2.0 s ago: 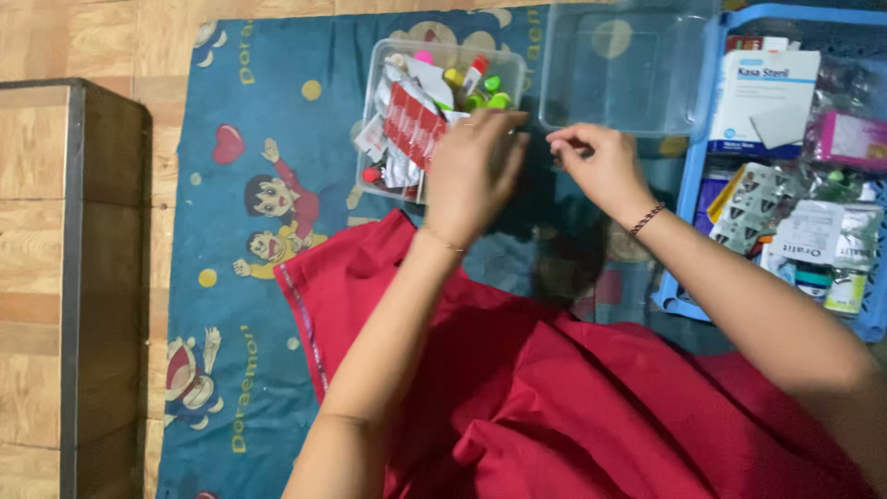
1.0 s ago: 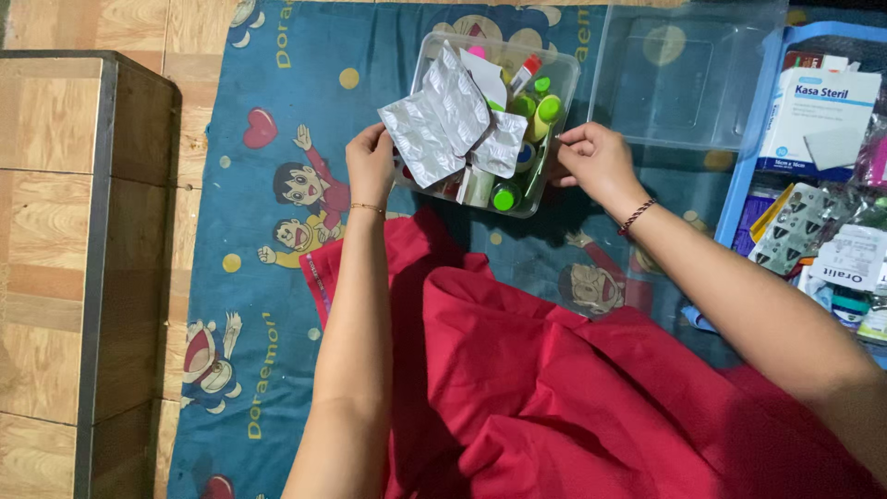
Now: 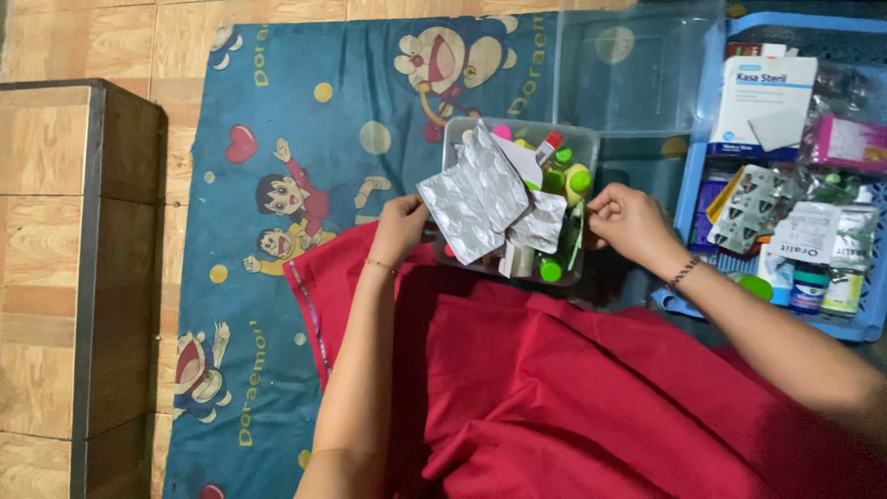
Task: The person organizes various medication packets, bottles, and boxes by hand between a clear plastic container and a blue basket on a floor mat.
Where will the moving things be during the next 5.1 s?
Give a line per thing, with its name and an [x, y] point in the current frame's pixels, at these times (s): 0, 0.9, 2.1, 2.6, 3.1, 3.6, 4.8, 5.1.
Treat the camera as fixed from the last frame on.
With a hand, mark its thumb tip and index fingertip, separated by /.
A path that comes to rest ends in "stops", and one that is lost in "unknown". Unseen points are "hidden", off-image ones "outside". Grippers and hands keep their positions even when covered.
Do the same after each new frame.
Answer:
clear plastic container: [516, 201] [611, 211] [603, 197] stops
red and silver pill strip: [495, 176] [495, 176] [591, 159] [556, 142] [694, 199] [802, 214] [861, 122] outside
silver blister pack: [459, 216] [459, 216] [459, 216] [459, 216] [459, 216] [459, 216] [547, 210] [531, 202]
left hand: [430, 202]/[439, 209] [518, 212]/[523, 213] [613, 191]/[584, 150] [526, 154]/[516, 142] [596, 206]/[593, 189] [675, 245]/[663, 225] [530, 194]/[526, 180] [521, 202]/[502, 177]
right hand: [592, 219]/[596, 215] [695, 229]/[693, 224] [729, 229]/[711, 222] [754, 224]/[735, 217] [774, 229]/[751, 208] [731, 238]/[716, 225] [828, 161]/[848, 142] [869, 144]/[882, 127]

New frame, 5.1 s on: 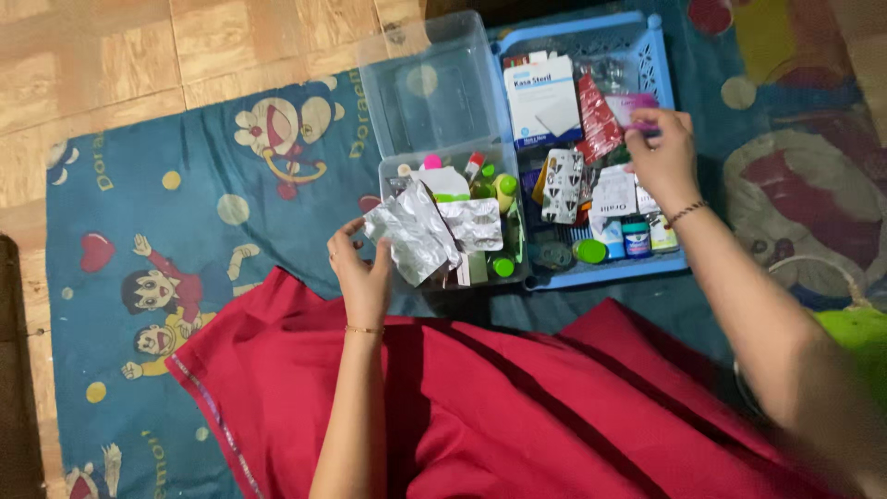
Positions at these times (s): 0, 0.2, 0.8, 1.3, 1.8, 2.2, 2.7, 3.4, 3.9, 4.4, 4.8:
silver blister pack: [407, 240] [392, 242] [389, 259] [391, 255] [432, 242] [543, 130] [603, 113] [585, 124] [558, 129] stops
red and silver pill strip: [427, 212] [427, 212] [427, 212] [429, 223] [431, 233] [433, 240] [412, 224] [415, 215] [392, 209] [448, 207] [477, 190]
left hand: [386, 243]/[363, 225] [387, 245]/[358, 227] [392, 249]/[351, 226] [400, 222]/[380, 209] [443, 216]/[429, 199] [416, 217]/[412, 205] [425, 232]/[416, 210] [449, 230]/[403, 197] [394, 227]/[377, 196] [436, 222]/[417, 190] [445, 219]/[421, 188]
right hand: [629, 131]/[632, 117] [609, 138]/[606, 120] [481, 232]/[468, 221] [490, 227]/[476, 215] [496, 225]/[487, 216] [558, 160]/[553, 148] [617, 137]/[618, 129] [618, 137]/[625, 119] [587, 147]/[586, 127] [496, 225]/[484, 201] [502, 228]/[493, 215]

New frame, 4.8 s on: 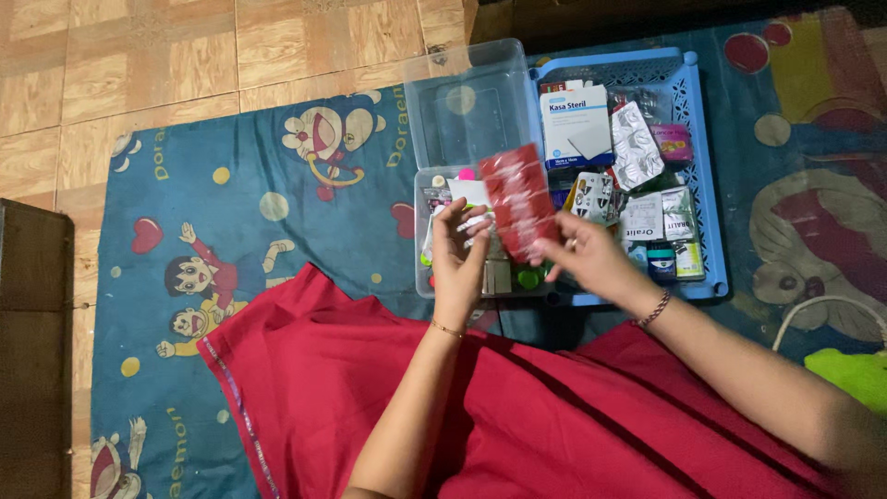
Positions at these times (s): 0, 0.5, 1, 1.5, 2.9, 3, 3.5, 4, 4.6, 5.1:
red and silver pill strip: [521, 204] [649, 140] [658, 150] [650, 155] [636, 163] stops
red and silver pill strip: [501, 240] [501, 237] [499, 236] [500, 237] [520, 221] [520, 222] [568, 170] [659, 141] [639, 158] [592, 215]
green and yellow Mixagrip packet: [470, 198] [470, 198] [470, 198] [470, 198] [470, 198] [470, 198] [470, 198] [470, 198] [470, 198] [479, 217]
left hand: [485, 231]/[464, 200] [481, 245]/[484, 212] [491, 252]/[483, 212] [492, 252]/[482, 214] [509, 249]/[508, 240] [506, 246]/[503, 239] [487, 244]/[485, 234] [473, 249]/[473, 240] [477, 251]/[475, 238] [473, 242]/[472, 203]
right hand: [539, 245]/[529, 232] [649, 174]/[658, 156] [660, 179]/[674, 164] [649, 186]/[673, 161] [558, 229]/[538, 227] [556, 236]/[540, 227] [589, 209]/[587, 209] [666, 172]/[669, 172] [654, 184]/[658, 181] [658, 182]/[662, 174]

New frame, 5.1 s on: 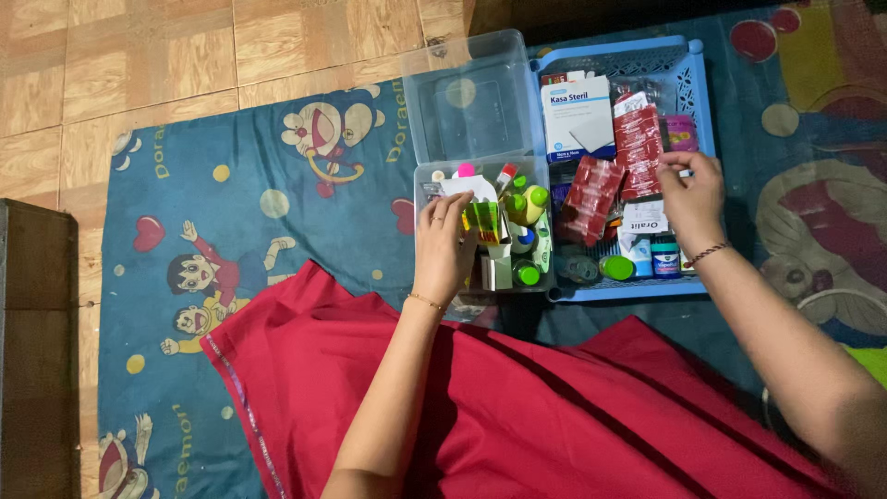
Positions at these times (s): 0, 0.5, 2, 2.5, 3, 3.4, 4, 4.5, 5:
green and yellow Mixagrip packet: [475, 213] [475, 211] [563, 182] [703, 135] [691, 168] [684, 183] stops
left hand: [472, 234]/[470, 195] [473, 228]/[472, 215] [499, 215]/[498, 208] [499, 219]/[498, 212] [491, 221]/[492, 214] [477, 217]/[478, 212] [439, 231]/[434, 215] [452, 230]/[437, 206] [464, 218]/[455, 194]
right hand: [662, 168]/[666, 161] [619, 180]/[619, 171] [587, 201]/[583, 201] [713, 161]/[711, 158] [695, 190]/[703, 184] [690, 195]/[705, 184] [638, 174]/[635, 157] [611, 194]/[603, 186] [607, 197]/[600, 185]

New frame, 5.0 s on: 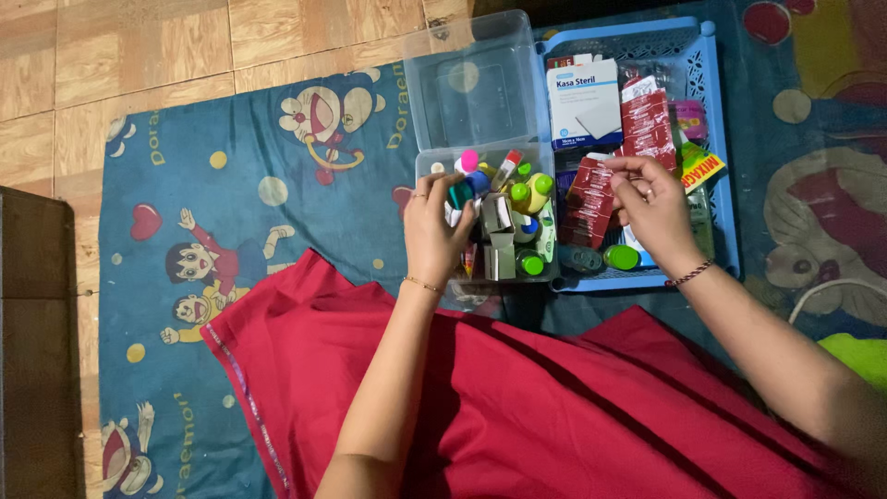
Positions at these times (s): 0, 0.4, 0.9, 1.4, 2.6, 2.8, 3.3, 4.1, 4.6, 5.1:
blue jar with teal lid: [467, 189] [533, 212] [569, 209] [624, 191] [619, 219] stops
green oil bottle: [531, 263] [531, 263] [531, 263] [531, 263] [531, 260] [529, 259] [528, 243] [524, 227] [537, 231] [591, 181]
left hand: [468, 203]/[459, 178] [530, 224]/[524, 192] [547, 232]/[542, 196] [505, 223]/[503, 204] [534, 277]/[533, 248] [531, 274]/[533, 248] [533, 248]/[524, 221] [474, 197]/[480, 181] [492, 202]/[497, 186] [502, 214]/[508, 202]
right hand: [614, 181]/[607, 169] [562, 236]/[556, 184] [561, 238]/[559, 197] [616, 196]/[628, 174] [610, 230]/[622, 198] [614, 221]/[624, 196] [623, 204]/[630, 186] [556, 252]/[543, 219] [558, 271]/[549, 235] [596, 233]/[595, 217]

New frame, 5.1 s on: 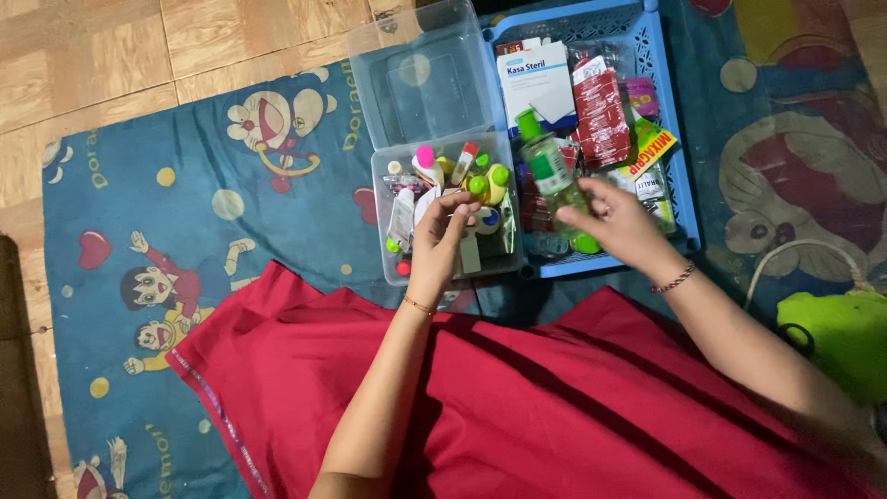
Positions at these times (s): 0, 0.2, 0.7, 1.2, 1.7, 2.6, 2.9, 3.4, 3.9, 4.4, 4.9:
green oil bottle: [550, 169] [601, 140] [677, 116] [668, 123] [670, 121] [673, 122] [673, 122] [673, 122] [673, 122] [673, 122] hidden
yellow bottle with green cap: [496, 183] [496, 183] [496, 183] [496, 183] [496, 183] [504, 176] [506, 174] [534, 171] [522, 201] [594, 122] [656, 73]
left hand: [464, 210]/[470, 197] [466, 212]/[470, 197] [467, 213]/[472, 201] [467, 212]/[471, 199] [455, 208]/[459, 195] [501, 191]/[506, 159] [509, 180]/[508, 157] [523, 164]/[513, 130] [478, 168]/[484, 140] [479, 183]/[483, 167] [480, 182]/[485, 168]
right hand: [560, 221]/[559, 204] [598, 186]/[599, 169] [667, 145]/[680, 135] [656, 155]/[677, 141] [665, 146]/[690, 130] [559, 191]/[555, 168] [560, 192]/[557, 167] [564, 184]/[559, 156] [542, 225]/[524, 194] [596, 155]/[595, 128] [650, 94]/[669, 72]

